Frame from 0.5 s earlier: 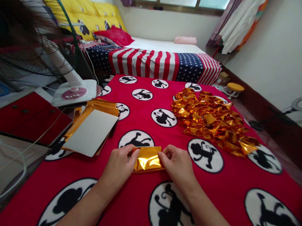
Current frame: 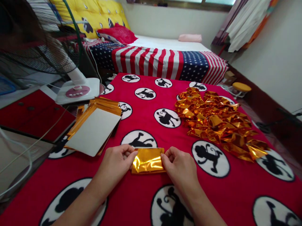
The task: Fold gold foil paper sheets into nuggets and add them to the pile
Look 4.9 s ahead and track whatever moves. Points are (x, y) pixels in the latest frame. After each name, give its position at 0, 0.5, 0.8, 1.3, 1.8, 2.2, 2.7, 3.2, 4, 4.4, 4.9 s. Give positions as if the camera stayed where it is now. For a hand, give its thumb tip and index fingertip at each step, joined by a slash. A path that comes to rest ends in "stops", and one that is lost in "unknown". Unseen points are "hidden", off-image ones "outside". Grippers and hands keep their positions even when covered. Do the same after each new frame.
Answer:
gold foil paper sheet: (148, 160) (148, 160) (149, 159) (149, 158) (149, 158) (149, 157) (149, 158) (154, 154) (156, 158) (152, 173) (158, 151)
left hand: (138, 152)/(136, 156) (136, 149)/(135, 155) (135, 149)/(135, 154) (136, 148)/(134, 153) (136, 148)/(133, 147) (138, 148)/(135, 149) (137, 147)/(135, 150) (138, 146)/(140, 147) (146, 149)/(148, 152) (155, 158)/(155, 153) (153, 147)/(151, 154)
right hand: (165, 155)/(167, 161) (165, 154)/(167, 161) (165, 153)/(167, 161) (165, 154)/(166, 161) (165, 154)/(167, 153) (164, 153)/(166, 150) (164, 153)/(165, 150) (162, 150)/(163, 148) (165, 148)/(164, 150) (158, 155)/(157, 159) (156, 158)/(156, 146)

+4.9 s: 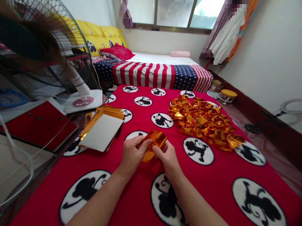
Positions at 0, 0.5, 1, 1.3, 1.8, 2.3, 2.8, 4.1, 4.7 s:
gold foil paper sheet: (154, 143) (155, 143) (154, 146) (151, 151) (154, 130) (154, 131) (168, 127) (148, 124) (148, 128)
left hand: (151, 139)/(149, 146) (151, 140)/(150, 147) (152, 141)/(152, 145) (150, 143)/(149, 147) (136, 131)/(143, 131) (160, 137)/(159, 135) (134, 125)/(131, 136) (143, 130)/(139, 142) (158, 140)/(158, 141)
right hand: (153, 146)/(153, 140) (151, 145)/(151, 144) (157, 142)/(155, 144) (160, 141)/(163, 153) (162, 137)/(163, 148) (162, 138)/(163, 148) (174, 135)/(177, 144) (180, 132)/(176, 143) (160, 137)/(160, 149)

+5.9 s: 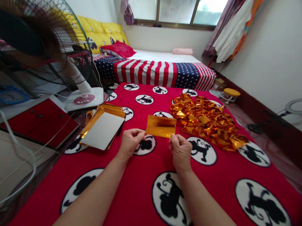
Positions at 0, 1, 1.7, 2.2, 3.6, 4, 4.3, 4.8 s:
gold foil paper sheet: (161, 126) (164, 128) (155, 124) (157, 126) (158, 124) (157, 125) (158, 126) (156, 132)
left hand: (144, 133)/(145, 136) (156, 135)/(153, 145) (149, 131)/(144, 141) (151, 133)/(146, 142) (144, 129)/(147, 130) (146, 130)/(148, 130) (146, 130)/(148, 130) (143, 129)/(145, 126)
right hand: (173, 134)/(172, 145) (159, 138)/(159, 145) (166, 136)/(167, 138) (169, 134)/(171, 138) (164, 136)/(164, 139) (167, 135)/(168, 131) (167, 135)/(167, 134) (166, 137)/(166, 135)

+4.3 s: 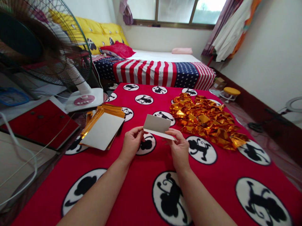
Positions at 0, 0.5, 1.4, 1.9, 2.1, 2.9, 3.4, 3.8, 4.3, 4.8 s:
gold foil paper sheet: (158, 126) (156, 132) (157, 134) (153, 134) (152, 134) (156, 134) stops
left hand: (146, 130)/(148, 130) (143, 129)/(145, 126) (148, 131)/(146, 131) (145, 130)/(141, 131) (143, 130)/(139, 127) (154, 147)/(154, 140) (151, 140)/(153, 140) (150, 141)/(147, 142) (149, 141)/(146, 142) (146, 138)/(145, 141)
right hand: (166, 135)/(166, 134) (166, 137)/(166, 135) (166, 139)/(165, 136) (166, 142)/(163, 141) (166, 146)/(159, 141) (165, 141)/(162, 143) (166, 139)/(165, 144) (164, 142)/(167, 145) (168, 142)/(168, 146) (168, 142)/(169, 148)

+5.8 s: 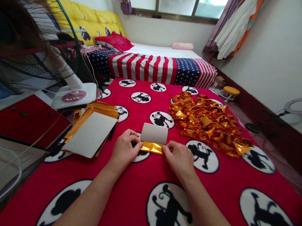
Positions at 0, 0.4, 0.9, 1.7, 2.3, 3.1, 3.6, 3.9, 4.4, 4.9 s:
right hand: (166, 146)/(167, 152) (166, 146)/(167, 152) (165, 146)/(167, 152) (164, 146)/(167, 144) (163, 145)/(165, 145) (164, 144)/(163, 143) stops

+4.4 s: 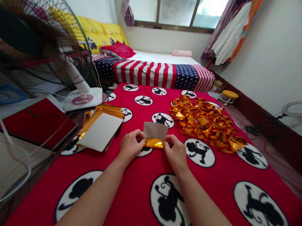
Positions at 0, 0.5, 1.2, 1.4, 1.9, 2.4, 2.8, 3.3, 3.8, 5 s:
left hand: (144, 140)/(143, 140) (145, 140)/(143, 140) (145, 140)/(143, 140) (144, 139)/(143, 139) (144, 139)/(143, 139) (144, 140)/(144, 139) (144, 140)/(144, 138) (144, 139)/(142, 135) (146, 139)/(148, 139) (152, 143)/(148, 140)
right hand: (166, 142)/(163, 141) (165, 142)/(163, 141) (165, 141)/(163, 141) (165, 141)/(163, 141) (165, 142)/(164, 141) (166, 142)/(163, 141) (166, 141)/(163, 140) (166, 141)/(168, 139) (165, 141)/(163, 141) (157, 143)/(163, 139)

